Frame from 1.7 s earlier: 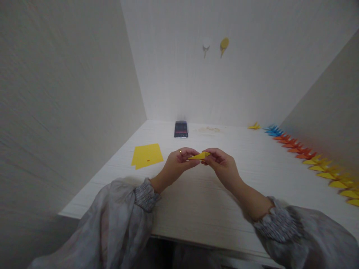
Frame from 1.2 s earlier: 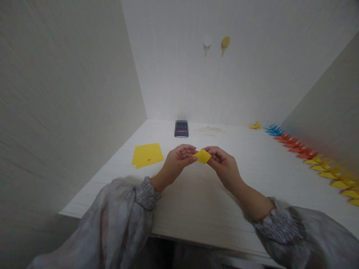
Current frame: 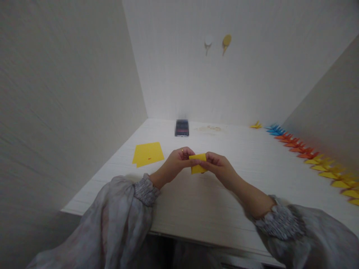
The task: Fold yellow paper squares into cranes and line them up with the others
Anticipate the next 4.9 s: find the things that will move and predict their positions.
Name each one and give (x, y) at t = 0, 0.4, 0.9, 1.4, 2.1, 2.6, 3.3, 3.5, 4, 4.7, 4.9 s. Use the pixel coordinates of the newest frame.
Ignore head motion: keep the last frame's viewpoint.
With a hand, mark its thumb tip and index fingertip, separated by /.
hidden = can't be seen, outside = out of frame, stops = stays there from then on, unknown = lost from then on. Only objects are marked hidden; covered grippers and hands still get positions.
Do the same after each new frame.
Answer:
folded yellow paper: (198, 163) (197, 170) (196, 175) (196, 176) (196, 179) (196, 178) (196, 175) stops
left hand: (200, 161)/(195, 157) (196, 166)/(193, 164) (191, 170)/(193, 168) (191, 170)/(193, 170) (190, 174)/(195, 175) (191, 177)/(192, 175) (191, 175)/(191, 174) (190, 175)/(190, 174) (191, 174)/(190, 173) (191, 172)/(189, 172) (191, 172)/(189, 173)
right hand: (199, 162)/(199, 163) (198, 164)/(198, 166) (200, 169)/(196, 169) (202, 170)/(196, 170) (204, 176)/(194, 176) (204, 175)/(195, 175) (202, 174)/(192, 171) (201, 173)/(193, 172) (201, 174)/(195, 173) (200, 174)/(194, 171) (203, 175)/(197, 171)

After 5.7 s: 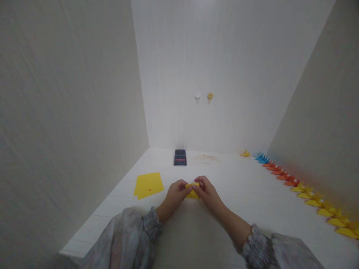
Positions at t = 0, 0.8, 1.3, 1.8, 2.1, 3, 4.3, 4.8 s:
folded yellow paper: (193, 191) (193, 184) (193, 183) (193, 185) (193, 186) (193, 189) (192, 189) (193, 184)
left hand: (193, 187)/(189, 190) (193, 187)/(187, 179) (191, 183)/(189, 183) (191, 184)/(187, 181) (192, 186)/(190, 179) (193, 187)/(190, 182) (188, 185)/(191, 186) (195, 194)/(191, 183)
right hand: (193, 187)/(194, 184) (199, 184)/(200, 179) (194, 188)/(195, 179) (198, 186)/(196, 182) (199, 186)/(198, 183) (199, 189)/(197, 186) stops

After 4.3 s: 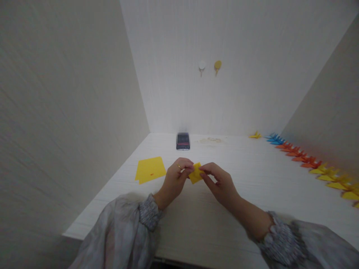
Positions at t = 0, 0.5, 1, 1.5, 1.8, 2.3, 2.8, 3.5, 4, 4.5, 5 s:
folded yellow paper: (196, 173) (197, 168) (200, 169) (199, 170) (198, 168) (199, 167) (198, 172) (194, 165) (191, 164) stops
left hand: (191, 168)/(194, 170) (199, 179)/(195, 166) (196, 176)/(198, 175) (194, 179)/(198, 179) (196, 178)/(199, 174) (196, 170)/(197, 159) (199, 172)/(200, 168) (192, 164)/(190, 169) (189, 161)/(187, 166) (195, 166)/(190, 162) (193, 165)/(189, 162)
right hand: (204, 174)/(200, 171) (203, 175)/(201, 173) (205, 176)/(201, 175) (205, 179)/(199, 178) (203, 179)/(199, 179) (204, 177)/(202, 176) (206, 178)/(198, 179) (197, 175)/(193, 175) (197, 172)/(199, 174) (198, 172)/(200, 175) (199, 171)/(201, 171)

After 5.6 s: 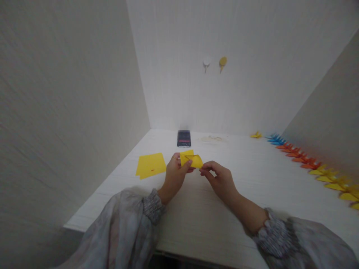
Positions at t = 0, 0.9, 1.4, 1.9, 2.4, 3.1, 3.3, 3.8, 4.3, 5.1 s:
folded yellow paper: (191, 159) (191, 159) (191, 160) (191, 161) (191, 161) (197, 164) (195, 167) stops
left hand: (192, 159)/(187, 156) (191, 159)/(188, 156) (192, 161)/(188, 156) (191, 160)/(188, 156) (191, 160)/(187, 156) (198, 168)/(192, 160) (199, 170)/(193, 158) (199, 170)/(194, 161) (196, 168)/(193, 160) (191, 161)/(192, 158)
right hand: (203, 171)/(202, 171) (198, 168)/(201, 170) (198, 168)/(197, 176) (199, 171)/(197, 178) (200, 168)/(200, 175) (200, 173)/(202, 179) (201, 176)/(203, 180) (202, 171)/(200, 171) (202, 171)/(198, 168) (204, 176)/(195, 167)

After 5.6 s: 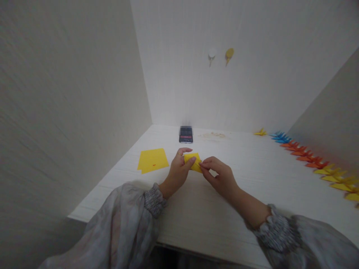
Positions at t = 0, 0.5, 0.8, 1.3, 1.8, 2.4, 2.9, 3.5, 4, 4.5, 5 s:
folded yellow paper: (193, 161) (196, 165) (196, 166) (193, 163) (191, 162) (192, 161) (195, 171) (196, 173) (197, 174) (197, 177) (195, 174)
left hand: (196, 158)/(191, 151) (198, 160)/(195, 155) (196, 159)/(194, 163) (192, 156)/(192, 158) (191, 154)/(190, 157) (198, 161)/(189, 154) (202, 168)/(198, 165) (202, 170)/(201, 165) (202, 170)/(202, 165) (204, 168)/(204, 170) (203, 167)/(203, 169)
right hand: (203, 168)/(200, 168) (202, 164)/(204, 167) (201, 166)/(203, 169) (198, 165)/(199, 170) (197, 168)/(199, 171) (205, 167)/(202, 164) (208, 164)/(207, 162) (210, 166)/(210, 165) (212, 167)/(212, 166) (211, 168)/(209, 168) (205, 166)/(205, 168)

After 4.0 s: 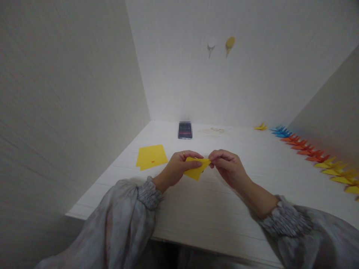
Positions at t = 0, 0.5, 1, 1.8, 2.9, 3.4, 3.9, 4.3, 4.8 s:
left hand: (202, 164)/(201, 158) (204, 162)/(204, 164) (203, 161)/(203, 162) (201, 159)/(201, 161) (200, 160)/(199, 153) (203, 166)/(197, 154) (204, 169)/(198, 159) stops
right hand: (212, 161)/(212, 159) (211, 162)/(209, 162) (205, 160)/(205, 161) (209, 154)/(206, 158) (207, 157)/(206, 160) (206, 157)/(206, 160) (206, 156)/(210, 165) (203, 157)/(205, 162) (203, 161)/(205, 164)

